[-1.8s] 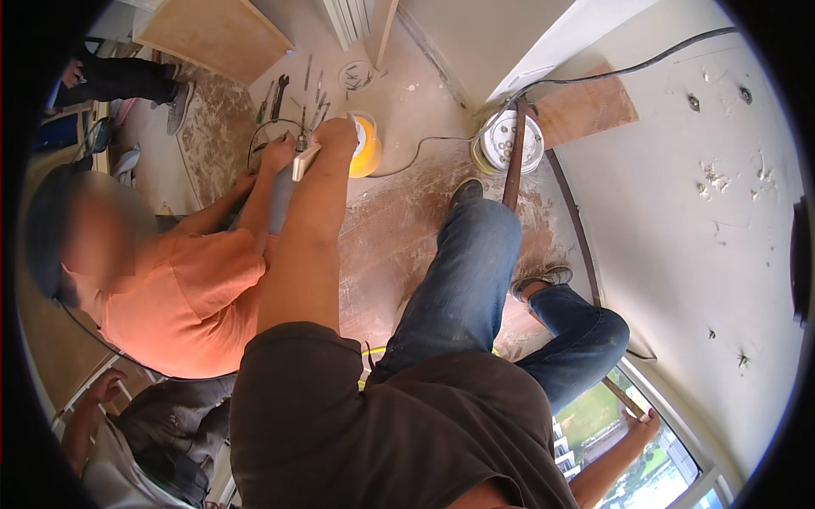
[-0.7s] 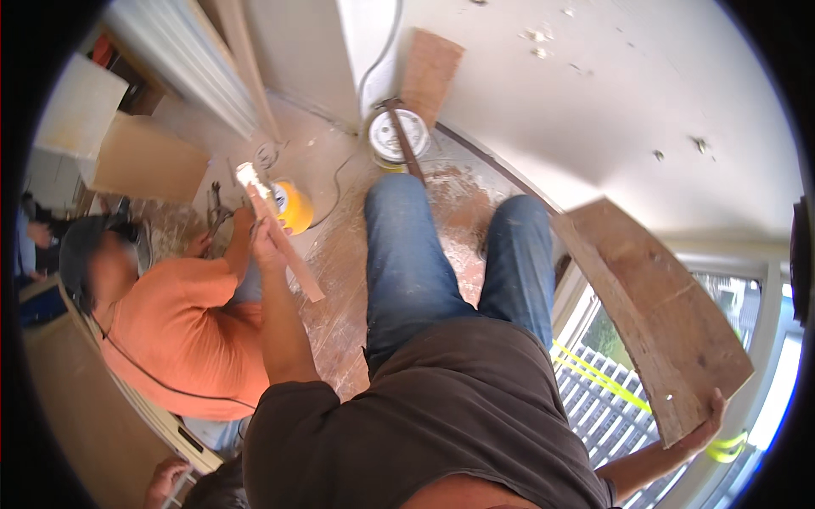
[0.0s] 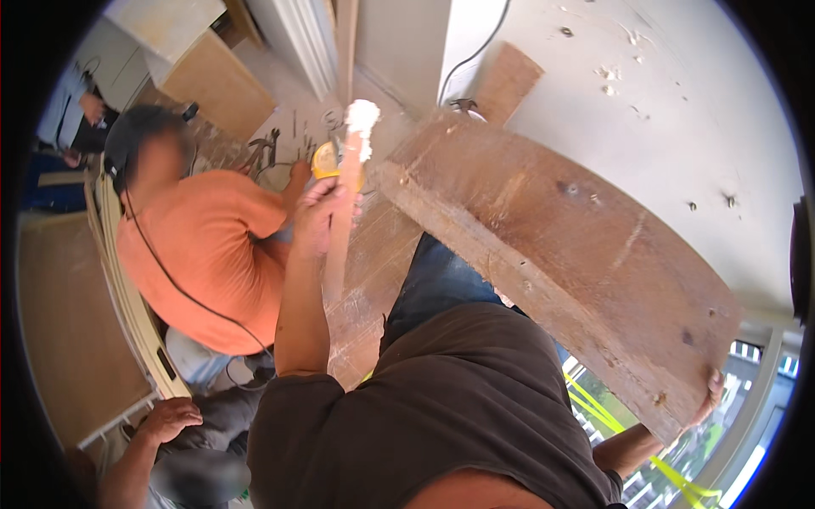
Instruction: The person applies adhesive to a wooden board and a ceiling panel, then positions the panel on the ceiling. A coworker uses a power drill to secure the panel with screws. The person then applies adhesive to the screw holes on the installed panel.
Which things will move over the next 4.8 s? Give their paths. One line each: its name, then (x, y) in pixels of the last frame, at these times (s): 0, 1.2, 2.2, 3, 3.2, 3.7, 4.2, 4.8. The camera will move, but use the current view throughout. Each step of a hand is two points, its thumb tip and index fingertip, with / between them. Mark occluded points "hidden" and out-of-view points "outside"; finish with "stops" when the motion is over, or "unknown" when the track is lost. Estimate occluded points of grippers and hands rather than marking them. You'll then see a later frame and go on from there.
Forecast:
long wooden spreading stick: (346, 201) (434, 223) (506, 305) (282, 176) (298, 176) (326, 215) (347, 234) (358, 287)
wide brown plywood board: (567, 255) (556, 261) (546, 254) (521, 251) (521, 259) (519, 249) (515, 244) (518, 241)
left hand: (340, 189)/(348, 182) (453, 228)/(449, 205) (513, 313)/(533, 295) (316, 157)/(312, 155) (328, 157)/(323, 156) (319, 191)/(325, 193) (353, 237)/(352, 221) (373, 284)/(381, 253)
right hand: (715, 380)/(707, 347) (669, 332)/(662, 298) (662, 315)/(647, 288) (677, 331)/(663, 308) (676, 337)/(662, 314) (675, 326)/(660, 303) (658, 322)/(642, 294) (652, 321)/(637, 294)

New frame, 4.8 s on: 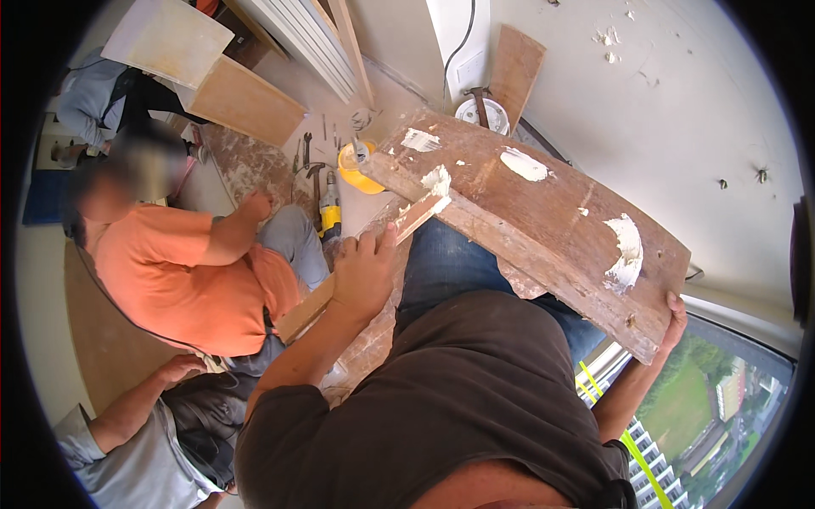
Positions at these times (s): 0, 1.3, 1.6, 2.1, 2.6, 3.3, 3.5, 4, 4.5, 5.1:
long wooden spreading stick: (369, 256) (349, 182) (367, 201) (371, 209) (356, 195) (434, 224) (488, 249) (597, 275) (568, 286) (538, 296)
wide brown plywood board: (528, 216) (544, 231) (544, 222) (537, 216) (535, 219) (555, 225) (557, 223) (567, 224) (555, 220) (555, 223)
left hand: (384, 254)/(390, 224) (354, 174)/(355, 179) (361, 182)/(368, 186) (362, 188)/(367, 193) (350, 189)/(354, 182) (441, 240)/(443, 213) (484, 261)/(489, 235) (613, 290)/(634, 266) (584, 296)/(603, 268) (557, 303)/(568, 293)
right hand: (670, 296)/(656, 269) (690, 322)/(673, 301) (695, 315)/(681, 293) (687, 310)/(669, 286) (681, 309)/(666, 289) (664, 290)/(657, 259) (664, 284)/(659, 255) (684, 284)/(655, 252) (681, 286)/(655, 254) (671, 279)/(657, 260)

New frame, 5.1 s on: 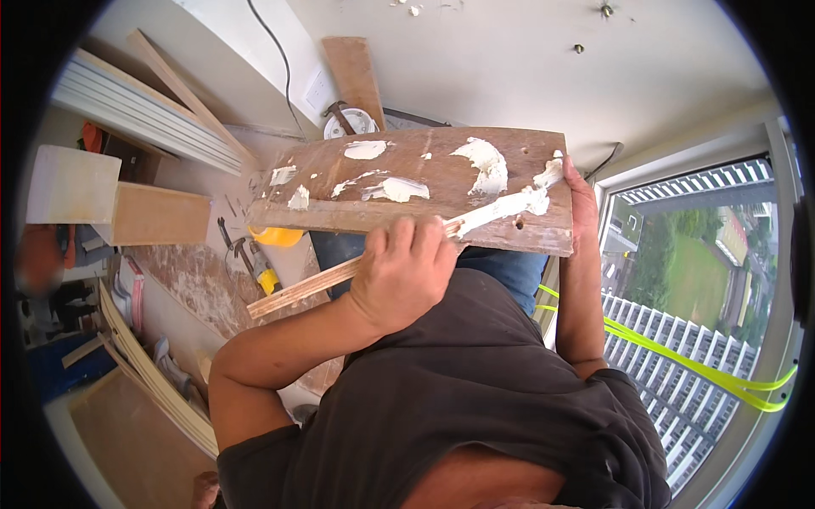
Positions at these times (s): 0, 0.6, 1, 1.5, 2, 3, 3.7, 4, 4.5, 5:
long wooden spreading stick: (401, 252) (250, 243) (234, 279) (258, 242) (255, 262) (221, 223) (249, 249) (257, 261) (251, 276) (262, 278)
wide brown plywood board: (418, 181) (420, 180) (431, 183) (452, 193) (434, 183) (411, 184) (443, 196) (432, 191) (419, 180) (412, 184)
left hand: (427, 249)/(430, 234) (252, 238)/(260, 234) (240, 241)/(239, 241) (265, 231)/(265, 245) (245, 254)/(253, 252) (226, 216)/(216, 208) (269, 222)/(265, 223) (253, 246)/(262, 252) (246, 274)/(249, 269) (273, 274)/(265, 260)
right hand: (568, 160)/(544, 152) (579, 176)/(559, 163) (608, 183)/(584, 165) (632, 188)/(611, 177) (607, 179)/(585, 161) (589, 184)/(563, 168) (620, 185)/(600, 174) (609, 178)/(587, 164) (596, 177)/(573, 161) (582, 178)/(561, 163)

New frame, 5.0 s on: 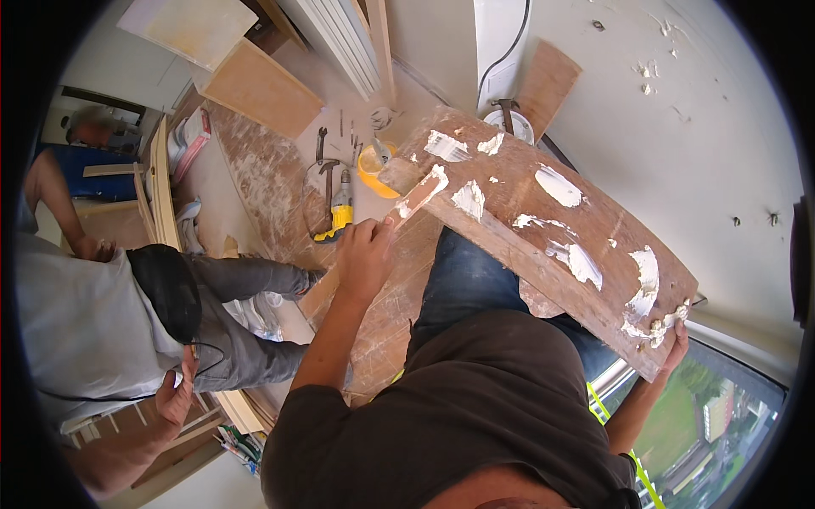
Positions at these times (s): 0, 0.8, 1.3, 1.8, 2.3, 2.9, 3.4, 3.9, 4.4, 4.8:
long wooden spreading stick: (376, 235) (332, 183) (322, 179) (351, 183) (404, 227) (442, 270) (476, 279) (516, 315) (316, 186) (335, 177)
wide brown plywood board: (550, 229) (553, 227) (556, 243) (548, 254) (558, 236) (557, 235) (558, 236) (560, 236) (554, 231) (561, 246)
left hand: (389, 238)/(391, 221) (344, 152)/(345, 158) (333, 165)/(329, 164) (354, 181)/(348, 188) (395, 240)/(398, 222) (436, 286)/(446, 260) (472, 297)/(484, 266) (506, 330)/(536, 311) (319, 176)/(318, 172) (365, 156)/(362, 158)
right hand: (678, 323)/(670, 299) (684, 325)/(676, 300) (695, 342)/(686, 320) (685, 341)/(678, 318) (684, 315)/(680, 293) (677, 312)/(672, 292) (674, 316)/(674, 291) (676, 313)/(668, 292) (684, 325)/(675, 300) (694, 347)/(684, 322)

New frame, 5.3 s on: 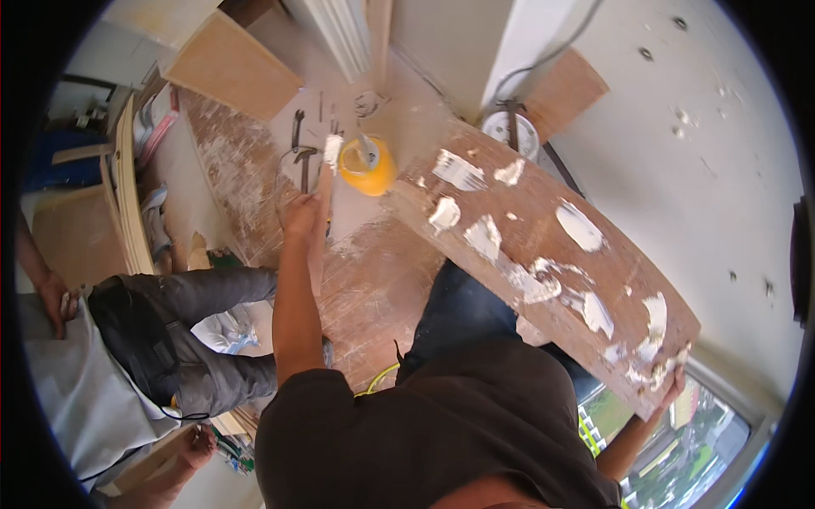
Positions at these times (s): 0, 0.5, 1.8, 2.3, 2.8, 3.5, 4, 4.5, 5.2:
long wooden spreading stick: (322, 210) (477, 274) (616, 293) (372, 172) (312, 181) (334, 223) (495, 276) (582, 297) (626, 334)
wide brown plywood board: (555, 258) (567, 259) (594, 283) (558, 254) (557, 263) (559, 257) (562, 264) (596, 291) (611, 303)
left hand: (318, 195)/(322, 198) (469, 287)/(492, 253) (628, 308)/(645, 301) (402, 178)/(395, 158) (345, 162)/(343, 162) (332, 207)/(339, 207) (486, 290)/(489, 262) (584, 312)/(597, 287) (632, 343)/(652, 327)
right hand: (679, 370)/(674, 345) (668, 358)/(673, 328) (662, 357)/(668, 326) (667, 363)/(663, 336) (677, 378)/(670, 351) (677, 370)/(672, 345) (660, 361)/(665, 331) (664, 363)/(672, 327) (673, 363)/(674, 327)

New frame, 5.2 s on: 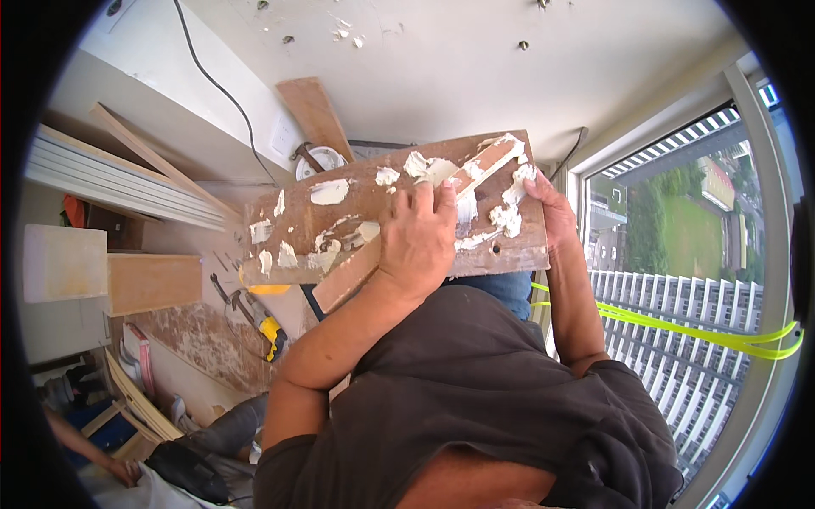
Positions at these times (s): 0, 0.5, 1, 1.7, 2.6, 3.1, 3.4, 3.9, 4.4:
long wooden spreading stick: (422, 218) (433, 270) (357, 285) (217, 337) (255, 336) (282, 295) (281, 311) (316, 306) (355, 315)
wide brown plywood board: (401, 210) (396, 214) (385, 217) (395, 215) (405, 198) (390, 210) (383, 219) stops
left hand: (441, 216)/(444, 186) (437, 281)/(447, 256) (361, 296)/(353, 271) (218, 311)/(216, 312) (248, 327)/(250, 324) (291, 282)/(285, 268) (288, 302)/(281, 289) (316, 314)/(309, 298) (363, 322)/(358, 304)
right hand: (530, 179)/(508, 154) (523, 171)/(503, 164) (531, 172)/(509, 163) (560, 171)/(534, 163) (570, 159)/(546, 153) (546, 168)/(524, 158) (541, 172)/(517, 162) (535, 172)/(512, 163) (532, 170)/(508, 164)

